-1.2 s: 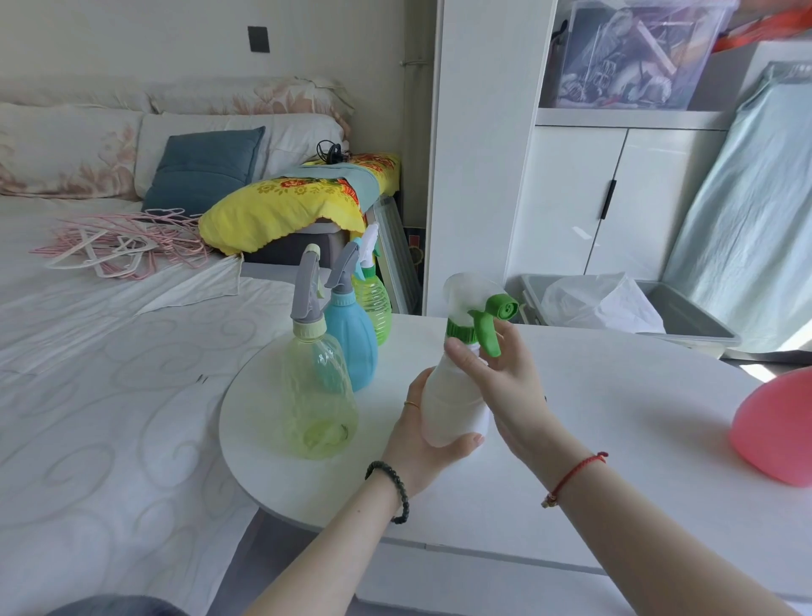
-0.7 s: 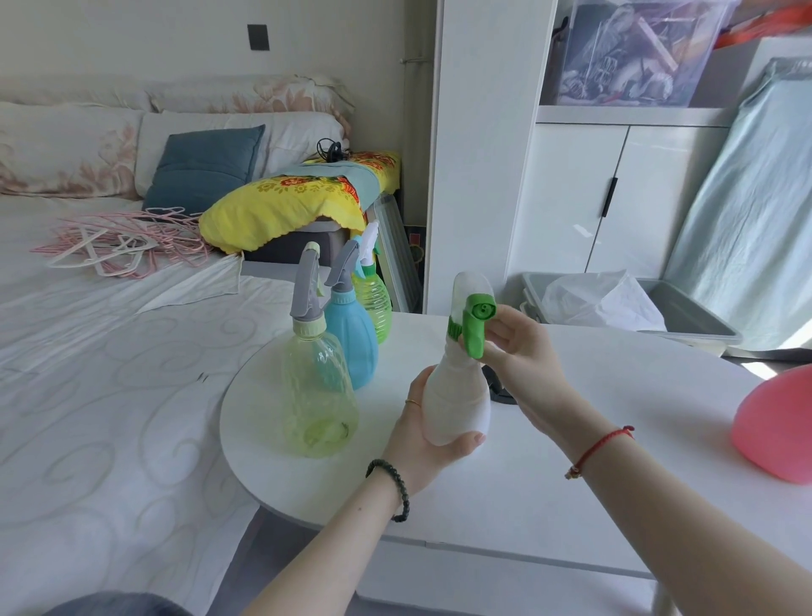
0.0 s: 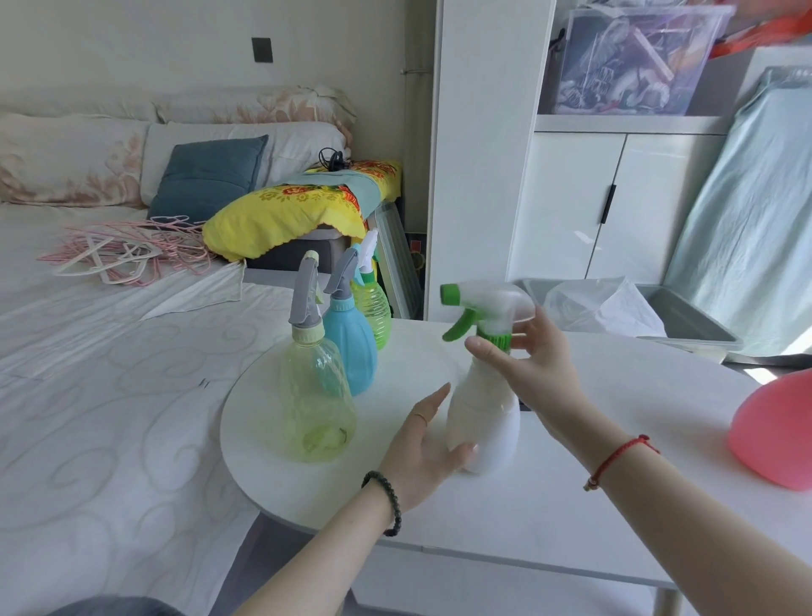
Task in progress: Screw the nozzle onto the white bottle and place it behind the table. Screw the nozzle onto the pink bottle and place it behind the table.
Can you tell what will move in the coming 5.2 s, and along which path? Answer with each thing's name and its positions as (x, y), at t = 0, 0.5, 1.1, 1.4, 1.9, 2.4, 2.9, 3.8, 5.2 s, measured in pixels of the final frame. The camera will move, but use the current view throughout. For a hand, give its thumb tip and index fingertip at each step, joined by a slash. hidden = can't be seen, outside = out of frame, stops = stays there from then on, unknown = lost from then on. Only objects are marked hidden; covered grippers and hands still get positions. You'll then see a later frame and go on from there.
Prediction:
white plastic bottle: (483, 419) (492, 415) (446, 309) (437, 310) (436, 317) stops
green and translucent spray nozzle: (490, 306) (505, 304) (453, 242) (441, 239) stops
pink plastic bottle: (778, 431) (778, 431) (778, 431) (778, 431) (778, 431) (778, 431) (792, 427) (525, 424) (525, 427)
black spray nozzle: (490, 393) (490, 393) (490, 393) (490, 393) (533, 416) outside outside (557, 344) (532, 329)
left hand: (483, 445)/(456, 382) (474, 390)/(465, 366) (428, 302)/(425, 300) (419, 302)/(408, 296) (452, 356)/(437, 344) (674, 368)/(636, 337) outside/(795, 367) (557, 443)/(539, 367) (552, 444)/(516, 363)
right hand: (465, 339)/(488, 316) (480, 446)/(495, 369) (419, 327)/(449, 303) (422, 338)/(452, 297) (497, 422)/(516, 403) outside outside (560, 360)/(531, 342) (523, 360)/(560, 359)

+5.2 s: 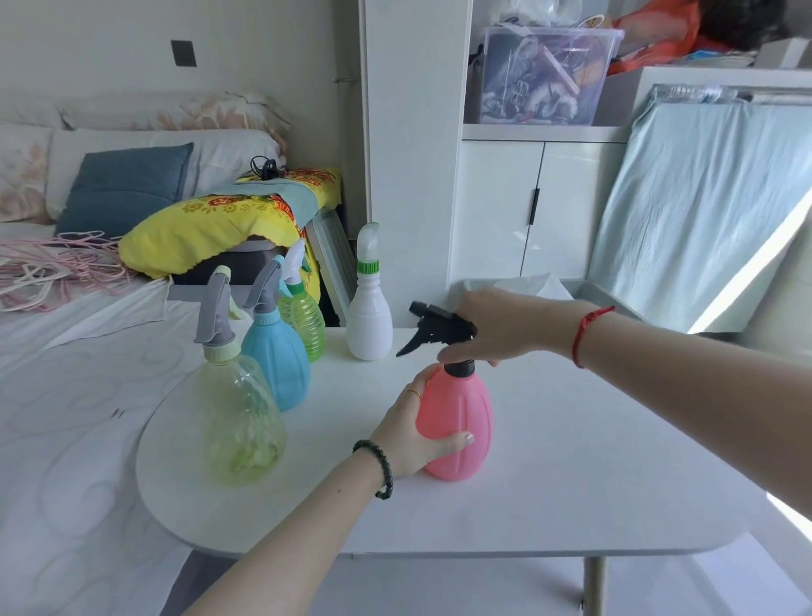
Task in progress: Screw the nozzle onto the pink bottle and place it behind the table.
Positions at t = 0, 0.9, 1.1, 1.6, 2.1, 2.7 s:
pink plastic bottle: (454, 423) (454, 422) (455, 423) (458, 425) (475, 436) (449, 433)
black spray nozzle: (445, 330) (473, 346) (477, 342) (478, 349) (470, 356) (451, 337)
left hand: (472, 436)/(441, 363) (473, 436)/(441, 365) (473, 437)/(440, 364) (474, 440)/(450, 364) (487, 456)/(469, 373) (445, 431)/(431, 381)
right hand: (440, 360)/(474, 356) (446, 334)/(472, 339) (492, 301)/(449, 295) (484, 326)/(436, 327) (472, 364)/(483, 333) (442, 474)/(457, 377)

